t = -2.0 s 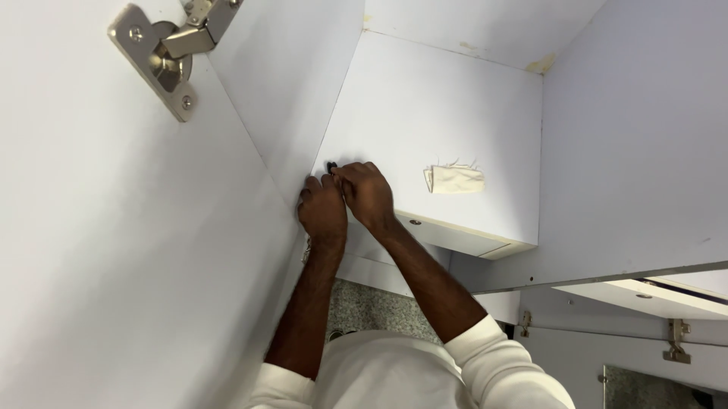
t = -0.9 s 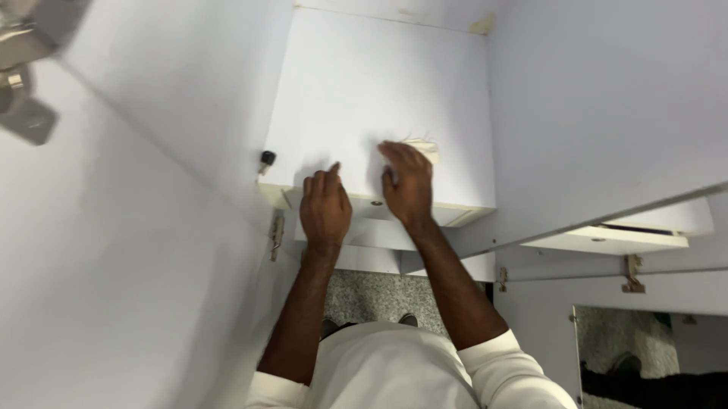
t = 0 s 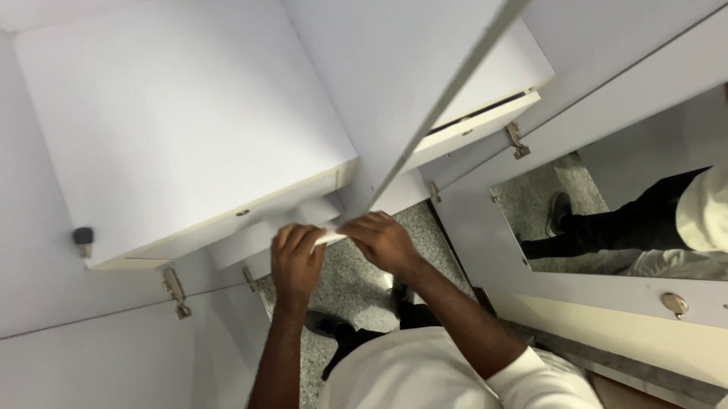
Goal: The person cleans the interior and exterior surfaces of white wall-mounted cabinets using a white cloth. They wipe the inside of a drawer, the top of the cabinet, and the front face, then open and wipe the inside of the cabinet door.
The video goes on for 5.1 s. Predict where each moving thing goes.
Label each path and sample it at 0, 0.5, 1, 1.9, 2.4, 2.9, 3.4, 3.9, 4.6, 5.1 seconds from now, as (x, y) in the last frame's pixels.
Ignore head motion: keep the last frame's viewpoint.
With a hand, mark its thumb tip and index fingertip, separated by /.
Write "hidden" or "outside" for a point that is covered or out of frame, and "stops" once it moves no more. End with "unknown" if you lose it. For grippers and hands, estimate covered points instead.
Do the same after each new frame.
folded white cloth: (330, 239) (457, 211) (452, 45) (321, 14) outside outside outside (381, 47) (485, 42) (508, 22)
left hand: (323, 240)/(321, 230) (413, 236)/(408, 230) (385, 127)/(368, 104) (326, 94)/(296, 82) (358, 60)/(344, 37) (427, 52)/(429, 26) (378, 101)/(367, 71) (357, 156)/(335, 130) (455, 129)/(459, 104) (461, 99)/(471, 87)
right hand: (350, 238)/(341, 232) (440, 226)/(433, 220) (419, 114)/(400, 97) (314, 86)/(295, 78) (377, 42)/(362, 30) (453, 44)/(442, 23) (379, 78)/(371, 67) (359, 143)/(344, 131) (468, 99)/(468, 93) (482, 74)/(482, 73)

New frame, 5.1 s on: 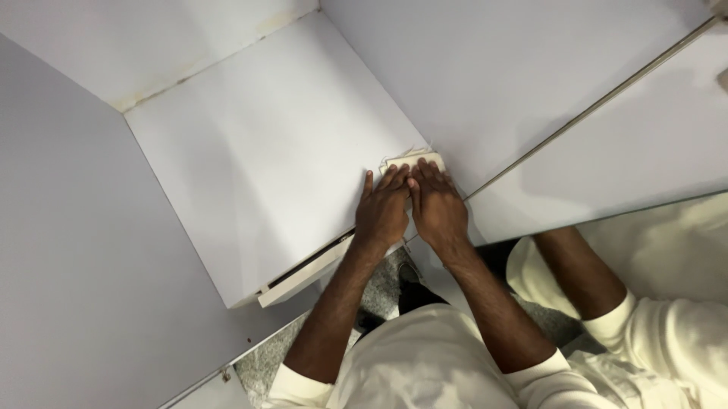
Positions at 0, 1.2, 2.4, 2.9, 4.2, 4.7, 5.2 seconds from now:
folded white cloth: (411, 164) (256, 157) (320, 268) (430, 195) (266, 321) (297, 315) (389, 266)
left hand: (396, 200)/(409, 181) (274, 209)/(243, 190) (301, 305)/(298, 291) (419, 226)/(421, 210) (257, 374)/(252, 363) (296, 353)/(292, 339) (385, 299)/(386, 285)
right hand: (412, 181)/(416, 170) (258, 187)/(247, 166) (325, 288)/(314, 288) (451, 211)/(434, 206) (275, 355)/(259, 356) (311, 336)/(302, 333) (407, 289)/(400, 286)

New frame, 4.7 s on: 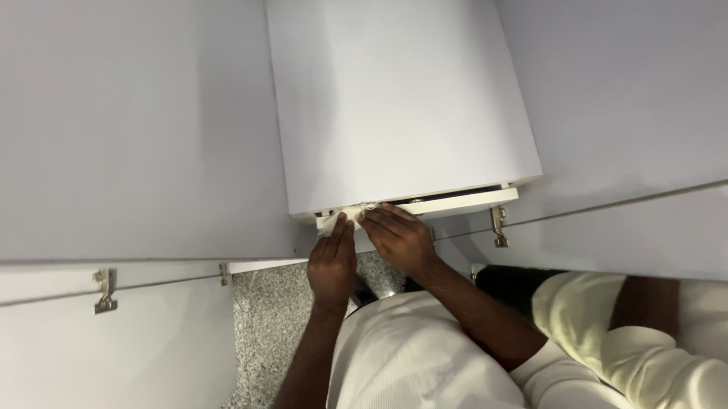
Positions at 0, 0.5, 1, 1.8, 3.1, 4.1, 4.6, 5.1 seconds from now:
folded white cloth: (348, 216) (442, 213) (512, 206) (408, 213) (380, 171) stops
white drawer with lock: (421, 208) (421, 208) (421, 208) (421, 208) (408, 211) (422, 238) (421, 266) (426, 319)
left hand: (346, 238)/(349, 224) (433, 233)/(441, 220) (497, 224)/(503, 216) (399, 232)/(404, 222) (365, 221)/(356, 215) (373, 259)/(367, 257) (371, 310)/(368, 308) (381, 383)/(376, 377)
right hand: (368, 226)/(362, 220) (464, 225)/(460, 220) (519, 226)/(528, 207) (422, 228)/(419, 218) (437, 207)/(443, 201) (450, 238)/(456, 239) (455, 299)/(458, 295) (465, 363)/(471, 360)

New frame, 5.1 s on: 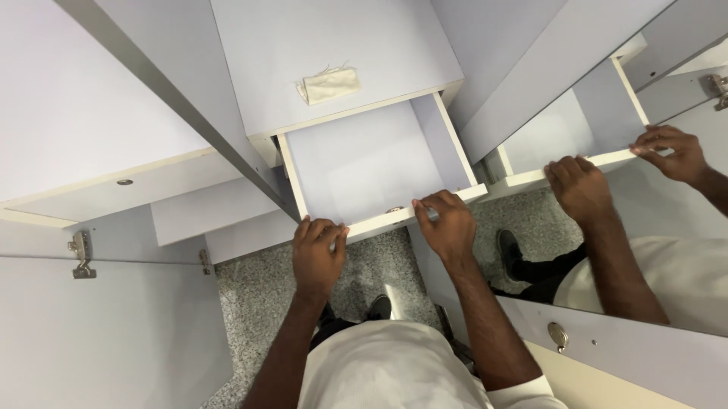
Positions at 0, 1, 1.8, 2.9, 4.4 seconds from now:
folded white cloth: (330, 84) (330, 84) (322, 98) (319, 217) (318, 229)
white drawer with lock: (375, 165) (386, 213) stops
left hand: (346, 231)/(341, 230) (382, 321)/(364, 324) (317, 121)/(307, 99) (295, 233)/(299, 223) (305, 238)/(312, 240)
right hand: (416, 204)/(423, 204) (451, 273)/(458, 288) (411, 249)/(415, 248) (331, 212)/(333, 205) (322, 214)/(323, 191)

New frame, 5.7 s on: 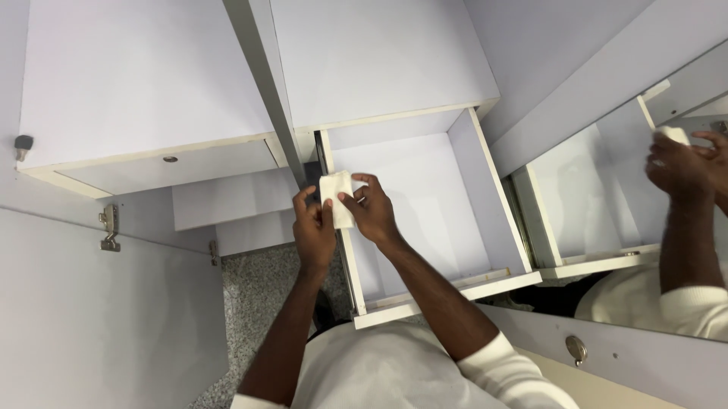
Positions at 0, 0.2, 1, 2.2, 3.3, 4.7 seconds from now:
folded white cloth: (337, 197) (338, 196) (335, 166) (333, 226) (380, 321) (408, 330)
left hand: (330, 202)/(316, 188) (330, 203)/(323, 197) (336, 169)/(330, 165) (333, 236)/(329, 235) (384, 332)/(380, 322) (395, 342)/(395, 333)
right hand: (340, 197)/(353, 179) (342, 196)/(361, 174) (337, 163)/(339, 153) (328, 223)/(334, 221) (387, 335)/(385, 325) (404, 360)/(402, 349)

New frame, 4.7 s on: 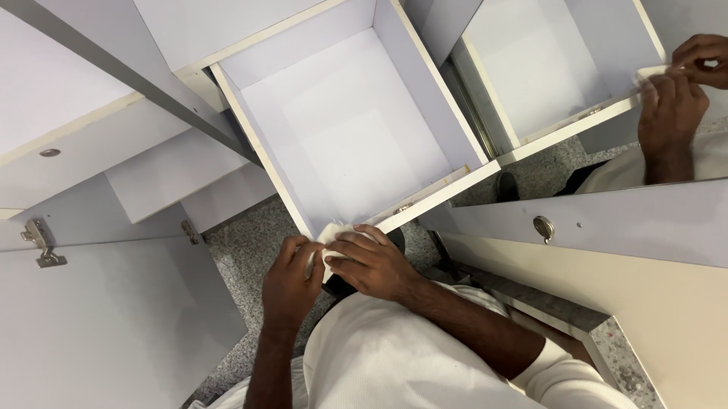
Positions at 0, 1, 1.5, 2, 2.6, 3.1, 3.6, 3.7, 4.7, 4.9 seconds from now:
folded white cloth: (332, 241) (415, 193) (457, 168) (450, 171) outside outside outside outside (439, 77) (456, 100)
left hand: (321, 256)/(318, 248) (405, 223)/(404, 217) (443, 199)/(448, 182) (438, 180)/(433, 156) outside outside outside outside (433, 89)/(432, 95) (449, 113)/(447, 116)
right hand: (336, 271)/(330, 261) (415, 220)/(412, 214) (466, 192)/(459, 180) (468, 189)/(459, 174) outside outside outside outside (453, 105)/(454, 98) (469, 126)/(468, 121)

